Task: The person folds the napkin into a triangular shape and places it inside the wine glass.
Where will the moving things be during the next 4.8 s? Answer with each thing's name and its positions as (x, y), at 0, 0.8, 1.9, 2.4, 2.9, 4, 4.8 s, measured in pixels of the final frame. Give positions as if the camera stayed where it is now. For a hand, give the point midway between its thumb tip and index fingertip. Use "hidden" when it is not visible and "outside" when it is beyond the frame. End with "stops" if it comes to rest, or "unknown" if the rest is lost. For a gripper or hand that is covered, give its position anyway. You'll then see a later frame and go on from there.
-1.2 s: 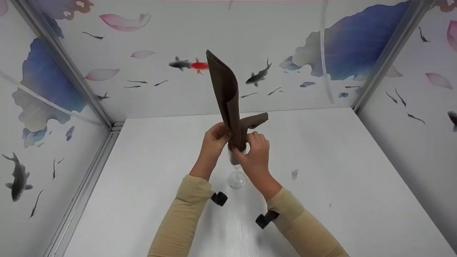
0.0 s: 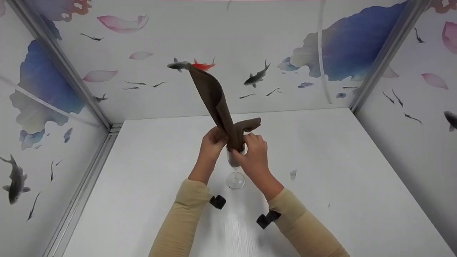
brown cloth napkin: (227, 120) (227, 126) (224, 129) (230, 122) (233, 119) (234, 132) (235, 132)
clear wine glass: (235, 166) (235, 166) (236, 165) (238, 158) (240, 154) stops
left hand: (233, 132) (235, 136) (232, 144) (236, 135) (242, 125) (230, 129) (225, 135)
right hand: (239, 146) (241, 147) (240, 145) (245, 140) (247, 135) (254, 134) (262, 137)

